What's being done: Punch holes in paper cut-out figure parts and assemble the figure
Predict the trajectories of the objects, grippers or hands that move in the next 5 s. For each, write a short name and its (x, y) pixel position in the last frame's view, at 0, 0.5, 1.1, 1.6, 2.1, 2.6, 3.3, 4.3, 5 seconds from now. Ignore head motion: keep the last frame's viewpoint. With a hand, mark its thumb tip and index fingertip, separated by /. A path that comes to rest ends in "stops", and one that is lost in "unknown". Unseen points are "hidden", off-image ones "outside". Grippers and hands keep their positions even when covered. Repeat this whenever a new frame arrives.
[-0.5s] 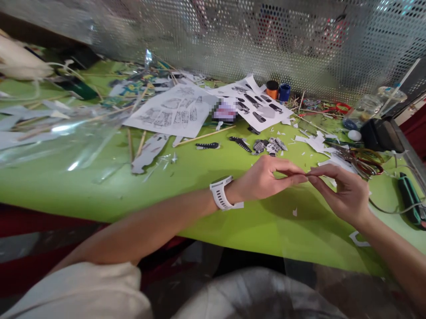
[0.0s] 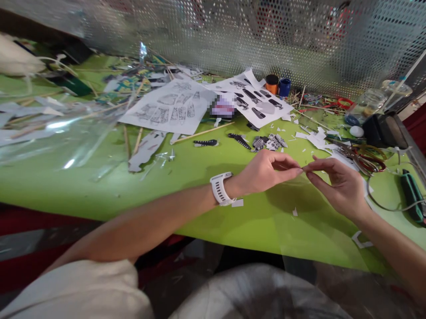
clear plastic sheet: (321, 239) (321, 240) (322, 241) (322, 240) (319, 235) (318, 232) (316, 236) stops
left hand: (303, 173)/(302, 174) (304, 174)/(302, 173) (310, 174)/(293, 168) (317, 176)/(308, 170) (309, 174)/(311, 173) (308, 175)/(312, 173) (310, 180)/(312, 182) (314, 176)/(302, 180) (310, 179)/(307, 184)
right hand: (308, 174)/(307, 169) (308, 173)/(309, 168) (313, 174)/(305, 170) (313, 173)/(310, 164) (319, 175)/(316, 171) (317, 177)/(314, 175) (313, 181)/(312, 180) (316, 178)/(309, 169) (313, 175)/(309, 176)

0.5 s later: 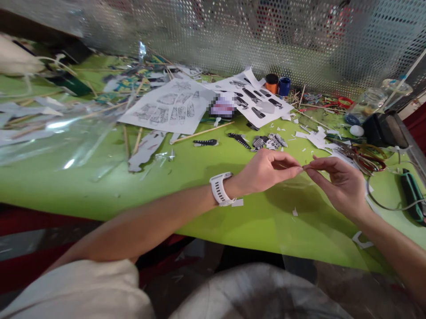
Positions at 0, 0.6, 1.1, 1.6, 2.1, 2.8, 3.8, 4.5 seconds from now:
clear plastic sheet: (321, 239) (322, 240) (322, 239) (319, 235) (318, 232) (316, 235) stops
left hand: (303, 173)/(302, 173) (310, 173)/(293, 167) (317, 175)/(307, 170) (309, 173)/(311, 172) (307, 174)/(312, 172) (310, 179)/(311, 181) (314, 176)/(302, 179) (310, 179)/(307, 183)
right hand: (308, 173)/(309, 167) (312, 174)/(305, 169) (312, 172)/(310, 163) (319, 174)/(316, 171) (317, 176)/(313, 175) (313, 180)/(312, 179) (316, 177)/(309, 169) (313, 175)/(309, 176)

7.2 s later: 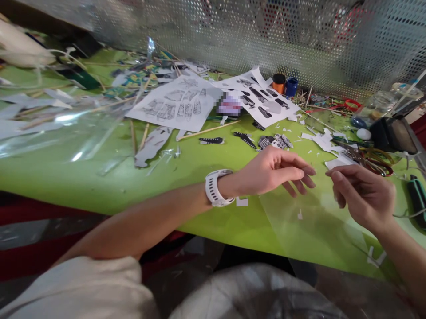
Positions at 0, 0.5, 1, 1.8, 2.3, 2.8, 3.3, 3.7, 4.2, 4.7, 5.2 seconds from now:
left hand: (307, 178)/(315, 178) (313, 183)/(315, 187) (313, 188)/(318, 187) (316, 179)/(316, 184) (315, 186)/(316, 188) (320, 181)/(317, 185) (319, 181)/(317, 186) (319, 183)/(313, 186) (326, 195)/(312, 186) (313, 186)/(323, 178) (312, 191)/(324, 184)
right hand: (331, 173)/(326, 179) (327, 180)/(322, 182) (325, 184)/(320, 183) (327, 179)/(322, 177) (323, 182)/(319, 181) (323, 182)/(320, 180) (322, 183)/(318, 181) (323, 183)/(319, 182) (323, 184)/(318, 182) (320, 182)/(315, 176) (320, 193)/(314, 192)

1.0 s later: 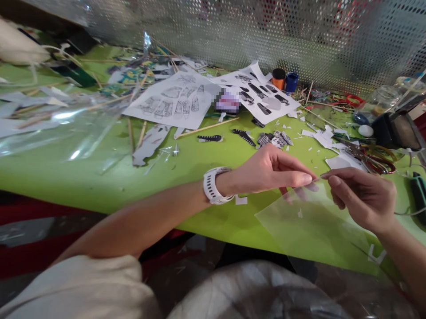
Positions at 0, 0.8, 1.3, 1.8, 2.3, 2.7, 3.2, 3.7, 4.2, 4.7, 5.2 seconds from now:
left hand: (313, 187)/(319, 185) (316, 177)/(317, 182) (316, 184)/(317, 186) (321, 179)/(318, 183) (320, 179)/(318, 184) (320, 181)/(314, 184) (327, 194)/(312, 184) (314, 184)/(324, 176) (312, 190)/(325, 182) (309, 185)/(320, 191) (308, 184)/(316, 194)
right hand: (326, 182)/(321, 181) (328, 176)/(323, 175) (324, 180)/(320, 179) (324, 180)/(320, 178) (323, 181)/(319, 179) (323, 181)/(319, 180) (324, 182)/(319, 181) (321, 180)/(315, 174) (321, 191)/(314, 190) (322, 189)/(313, 185) (324, 187)/(316, 183)

